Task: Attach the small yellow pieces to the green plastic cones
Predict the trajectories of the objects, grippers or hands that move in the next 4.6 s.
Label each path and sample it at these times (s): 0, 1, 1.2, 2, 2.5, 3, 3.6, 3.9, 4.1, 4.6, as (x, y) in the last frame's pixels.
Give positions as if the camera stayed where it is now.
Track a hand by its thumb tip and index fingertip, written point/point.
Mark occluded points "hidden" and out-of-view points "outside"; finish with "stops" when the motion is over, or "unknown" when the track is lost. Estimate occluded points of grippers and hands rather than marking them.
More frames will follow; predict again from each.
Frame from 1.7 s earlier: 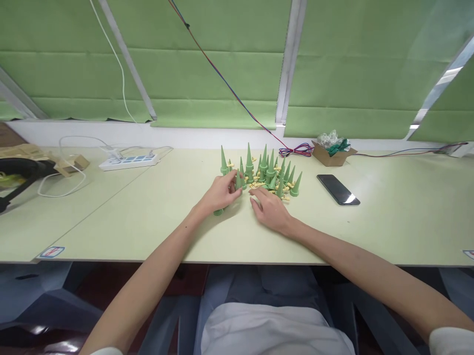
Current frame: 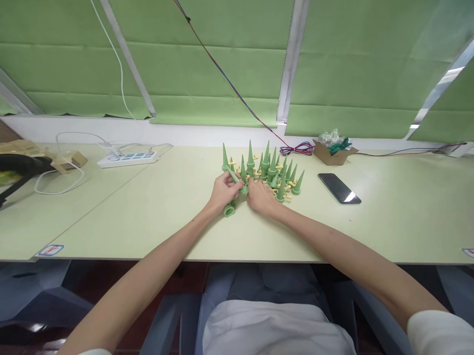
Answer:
green plastic cone: (237, 180) (237, 181) (237, 181) (239, 179) (237, 178) (233, 176) (235, 179) (240, 187) (244, 191) (243, 193)
left hand: (246, 183)/(241, 179) (246, 184)/(240, 179) (246, 184)/(240, 179) (247, 181)/(242, 177) (244, 179)/(240, 178) (239, 176)/(236, 175) (239, 167)/(236, 178) (246, 176)/(237, 188) (250, 180)/(237, 192) (250, 182)/(237, 192)
right hand: (253, 193)/(252, 184) (251, 192)/(251, 183) (252, 192)/(250, 183) (260, 193)/(252, 181) (258, 192)/(250, 187) (255, 190)/(248, 190) (254, 193)/(250, 195) stops

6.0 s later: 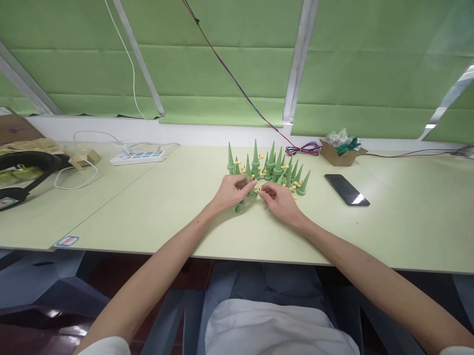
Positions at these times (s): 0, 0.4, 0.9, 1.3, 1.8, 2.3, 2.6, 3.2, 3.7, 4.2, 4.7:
left hand: (257, 183)/(249, 192) (258, 184)/(250, 194) (259, 185)/(250, 196) (257, 181)/(253, 196) (256, 176)/(253, 183) (257, 178)/(250, 190) (257, 181)/(247, 191) (259, 185)/(250, 191) (248, 166)/(244, 182) (260, 184)/(249, 193) (261, 188)/(253, 193)
right hand: (259, 192)/(261, 196) (261, 191)/(262, 197) (262, 190)/(265, 201) (264, 188)/(266, 201) (265, 183)/(265, 196) (265, 182)/(266, 191) (266, 183)/(268, 193) (267, 180)/(269, 197) (267, 180)/(268, 190) (264, 183)/(265, 190) (265, 185)/(268, 194)

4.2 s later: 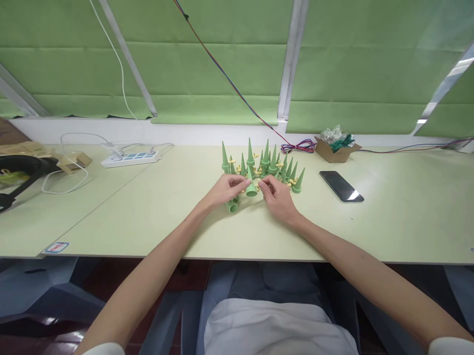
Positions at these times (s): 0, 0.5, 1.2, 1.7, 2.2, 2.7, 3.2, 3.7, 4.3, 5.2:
left hand: (254, 183)/(244, 193) (256, 188)/(249, 193) (258, 190)/(251, 191) (254, 178)/(250, 185) (255, 184)/(252, 187) (255, 186)/(253, 183) (250, 173)/(246, 187) (255, 181)/(257, 182) (255, 182)/(257, 175) (256, 183)/(247, 193)
right hand: (259, 182)/(261, 190) (260, 184)/(263, 194) (261, 179)/(269, 196) (265, 177)/(268, 188) (263, 178)/(268, 193) (265, 177)/(270, 195) (265, 176)/(267, 186) (261, 179)/(263, 188) stops

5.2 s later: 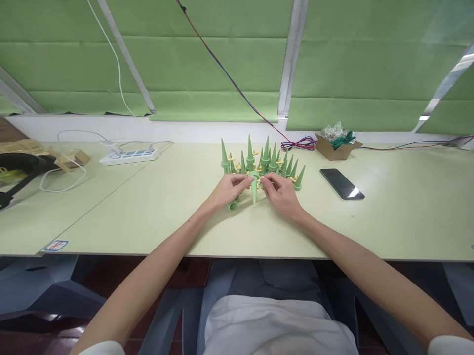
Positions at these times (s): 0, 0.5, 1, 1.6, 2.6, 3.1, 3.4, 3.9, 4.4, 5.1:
left hand: (256, 180)/(246, 191) (260, 189)/(254, 185) (260, 187)/(256, 178) (256, 177)/(248, 189) (260, 188)/(256, 192) (256, 175)/(254, 177) (256, 176)/(254, 182) (259, 191)/(255, 177) (263, 196)/(260, 180) (258, 189)/(263, 181)
right hand: (261, 178)/(263, 188) (261, 178)/(270, 193) (261, 175)/(267, 190) (259, 179)/(261, 188) (259, 182)/(272, 193) (265, 171)/(269, 187) (264, 174)/(267, 186) (262, 178)/(265, 188) (262, 176)/(269, 192) (260, 184)/(272, 191)

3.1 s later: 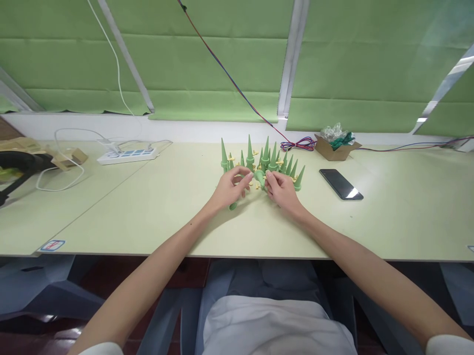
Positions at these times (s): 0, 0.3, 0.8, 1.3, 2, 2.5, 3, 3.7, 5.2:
small yellow valve piece: (265, 178) (263, 178) (260, 182) (261, 185) (265, 186) (262, 176) (257, 179) (257, 184) (267, 177)
left hand: (256, 175)/(253, 177) (256, 176)/(254, 182) (259, 191)/(255, 177) (262, 196)/(260, 180) (258, 190)/(262, 181) (254, 175)/(253, 182) (258, 178)/(258, 179) (261, 184)/(260, 178) (254, 172)/(254, 180)
right hand: (265, 171)/(269, 187) (264, 174)/(266, 187) (262, 178)/(265, 189) (262, 177)/(269, 192) (259, 184)/(271, 191) (262, 172)/(267, 187) (259, 179)/(261, 191) (258, 180)/(266, 195) (268, 170)/(271, 186)

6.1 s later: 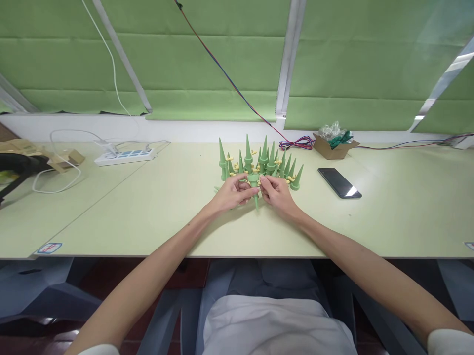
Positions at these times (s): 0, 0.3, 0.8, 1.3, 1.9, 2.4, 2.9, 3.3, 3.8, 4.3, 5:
green plastic cone: (254, 185) (256, 186) (258, 183) (256, 181) (253, 183) (255, 185) (252, 183) (253, 181) (251, 182) (245, 190) (244, 193)
small yellow valve piece: (260, 184) (262, 187) (264, 187) (261, 175) (258, 181) (259, 185) (255, 185) (255, 186) (255, 186) (250, 186) (245, 184)
left hand: (263, 191)/(256, 182) (264, 193)/(257, 185) (259, 191)/(259, 184) (256, 175)/(254, 186) (257, 181)/(250, 189) (261, 185)/(250, 192) (256, 179)/(254, 183) (257, 179)/(249, 192) (259, 181)/(250, 190) (254, 186)/(247, 181) (248, 186)/(246, 187)
right hand: (260, 176)/(267, 192) (258, 178)/(269, 193) (259, 183)/(272, 191) (261, 173)/(267, 189) (259, 179)/(268, 193) (258, 180)/(268, 195) (252, 185)/(264, 196) (246, 190)/(265, 197) (245, 191)/(265, 198) (257, 178)/(265, 194) (258, 180)/(266, 195)

